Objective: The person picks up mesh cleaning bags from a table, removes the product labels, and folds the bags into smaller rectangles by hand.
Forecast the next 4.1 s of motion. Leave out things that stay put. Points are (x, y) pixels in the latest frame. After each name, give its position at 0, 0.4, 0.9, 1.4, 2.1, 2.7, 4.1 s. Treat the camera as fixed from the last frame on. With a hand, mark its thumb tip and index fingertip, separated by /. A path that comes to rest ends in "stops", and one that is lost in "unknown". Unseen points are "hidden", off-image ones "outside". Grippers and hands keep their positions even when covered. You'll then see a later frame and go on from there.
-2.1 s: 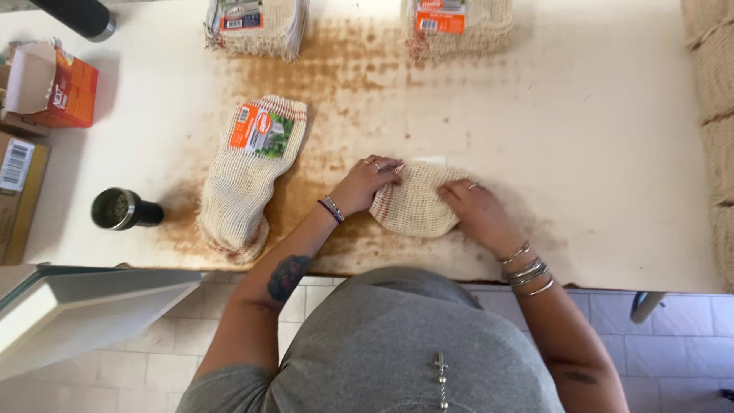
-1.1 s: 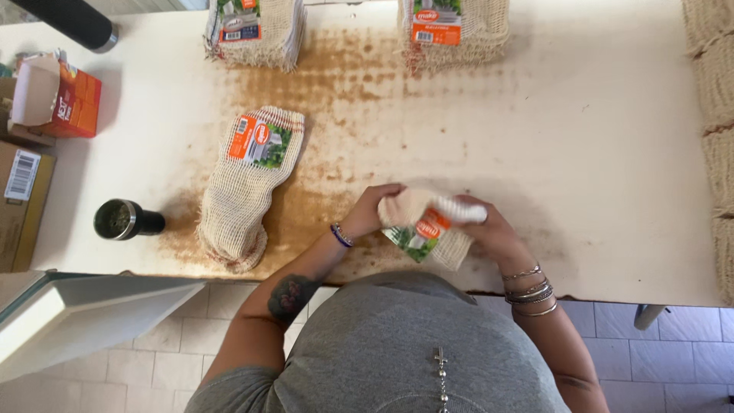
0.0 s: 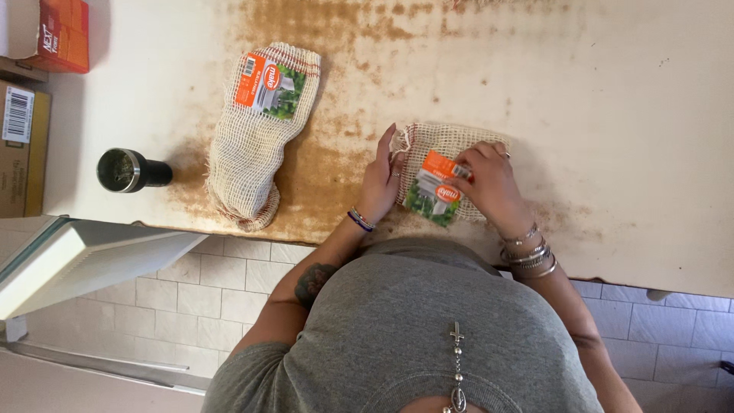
cream mesh cloth with orange label: (452, 172) (444, 174) (446, 181) (467, 176) (462, 179) (484, 75) outside
left hand: (400, 156)/(391, 127) (399, 165)/(406, 145) (416, 173)/(410, 119) (437, 184)/(440, 169) (458, 170)/(461, 146) (447, 84)/(426, 53) outside
right hand: (447, 186)/(458, 165) (446, 166)/(451, 156) (435, 167)/(436, 116) (468, 161)/(467, 150) (472, 186)/(469, 146) (525, 84)/(549, 40) outside

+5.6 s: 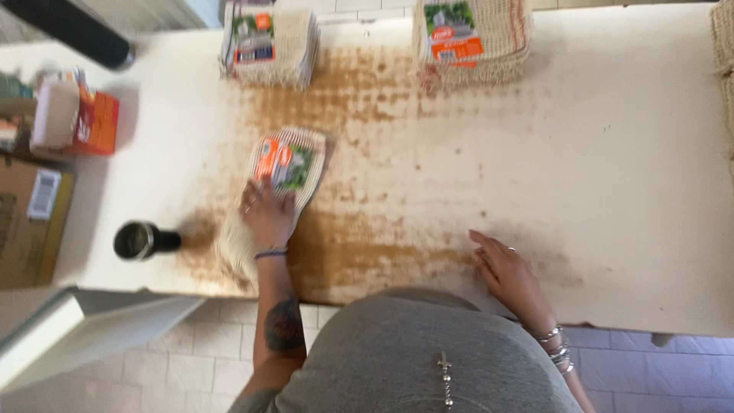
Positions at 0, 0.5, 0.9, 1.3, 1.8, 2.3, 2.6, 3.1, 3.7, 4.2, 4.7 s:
red-striped mesh cloth with orange label: (271, 201) (410, 231) (437, 245) (418, 227) (414, 206) (409, 199) (413, 204) (407, 207) (412, 192) (419, 205) (439, 205)
red-striped mesh cloth with orange label: hidden hidden hidden hidden hidden hidden hidden hidden (446, 237) (443, 249) (435, 259)
left hand: (296, 198)/(266, 176) (413, 239)/(404, 206) (384, 253)/(370, 225) (358, 250)/(345, 247) (363, 254)/(359, 246) (381, 243)/(381, 238) (400, 251)/(407, 241) (401, 267)/(416, 245) (396, 252)/(390, 242) (380, 236)/(376, 225) (433, 190)/(429, 181)
right hand: (479, 260)/(467, 231) (477, 282)/(475, 269) (467, 283)/(485, 249) (483, 244)/(484, 220) (397, 269)/(392, 250) (396, 272)/(401, 253) (402, 266)/(409, 258) (411, 261)/(412, 258) (492, 234)/(488, 237) (497, 260)/(500, 262) (436, 220)/(449, 194)

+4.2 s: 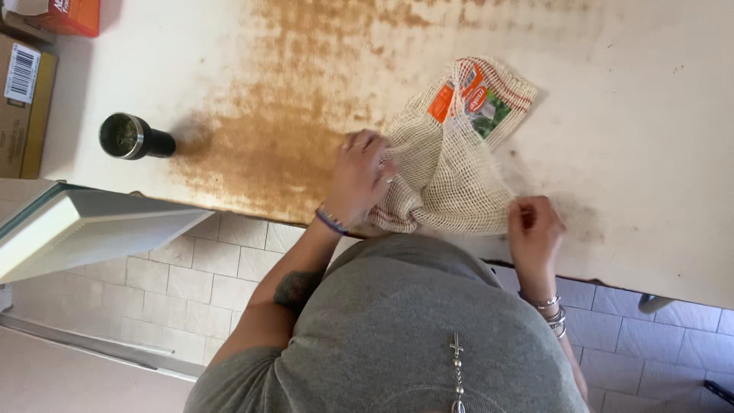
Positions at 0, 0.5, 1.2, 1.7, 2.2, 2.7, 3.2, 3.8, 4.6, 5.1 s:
red-striped mesh cloth with orange label: (442, 132) (464, 133) (436, 138) (426, 120) (414, 112) (350, 75) (277, 82) (266, 88) stops
red-striped mesh cloth with orange label: (461, 184) (450, 194) (461, 174) (487, 159) (491, 154) (467, 131) (464, 138) (474, 133) (460, 114) (457, 130)
left hand: (393, 161)/(390, 148) (460, 116)/(456, 105) (451, 102)/(443, 105) (425, 76)/(419, 88) (442, 146)/(438, 135) (285, 39)/(302, 45) (264, 86)/(254, 62) (466, 104)/(471, 49) (366, 185)/(363, 182) (361, 194)/(379, 189)
right hand: (517, 202)/(519, 205) (460, 148)/(481, 119) (481, 152)/(479, 160) (535, 170)/(533, 172) (457, 182)/(487, 151) (439, 203)/(489, 144) (518, 169)/(526, 140) (561, 124)/(606, 86) (523, 202)/(530, 197) (528, 225)/(518, 212)

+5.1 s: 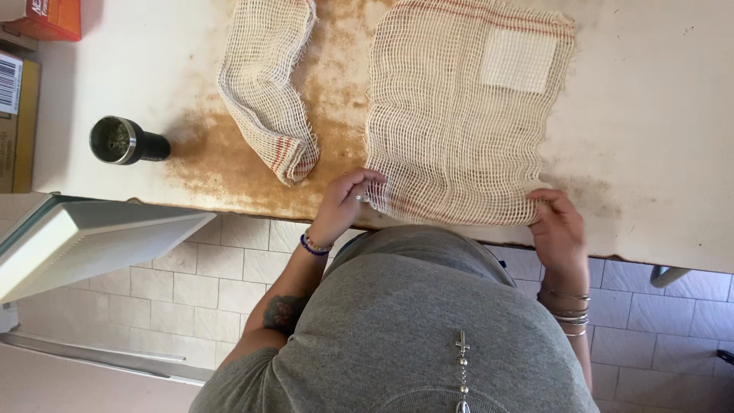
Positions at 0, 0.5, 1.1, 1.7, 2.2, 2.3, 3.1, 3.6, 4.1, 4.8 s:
red-striped mesh cloth with orange label: (462, 112) (463, 124) (452, 138) (448, 116) (451, 116) (450, 116) (452, 114) (454, 115) (485, 118) (494, 110)
left hand: (366, 185)/(384, 178) (373, 200)/(376, 192) (365, 137)/(364, 131) (366, 79)/(359, 72) (388, 98)/(381, 85) (386, 89)/(380, 80) (439, 139)/(423, 84) (361, 391)/(470, 383) (348, 403)/(415, 392) (462, 198)/(462, 186)
right hand: (541, 206)/(529, 194) (552, 230)/(548, 219) (563, 158)/(568, 162) (535, 58)/(539, 51) (409, 137)/(414, 86) (401, 146)/(403, 93) (459, 107)/(492, 60) (403, 183)/(377, 174) (461, 213)/(457, 206) (503, 145)/(525, 100)

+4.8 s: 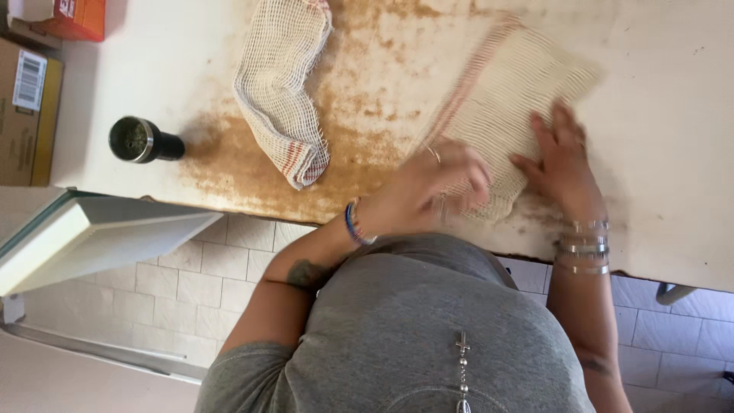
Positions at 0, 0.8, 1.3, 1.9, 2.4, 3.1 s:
red-striped mesh cloth with orange label: (505, 120) (481, 135) (478, 119) (484, 101) (480, 104) (470, 167)
left hand: (473, 206)/(472, 194) (412, 199)/(413, 189) (431, 93)/(431, 72) (474, 109)/(481, 79) (414, 146)/(426, 122) (412, 106)/(417, 102)
right hand: (513, 155)/(536, 111) (514, 218)/(513, 205) (541, 103)/(554, 79) (516, 136)/(532, 122) (501, 167)/(503, 140) (529, 156)/(533, 139)

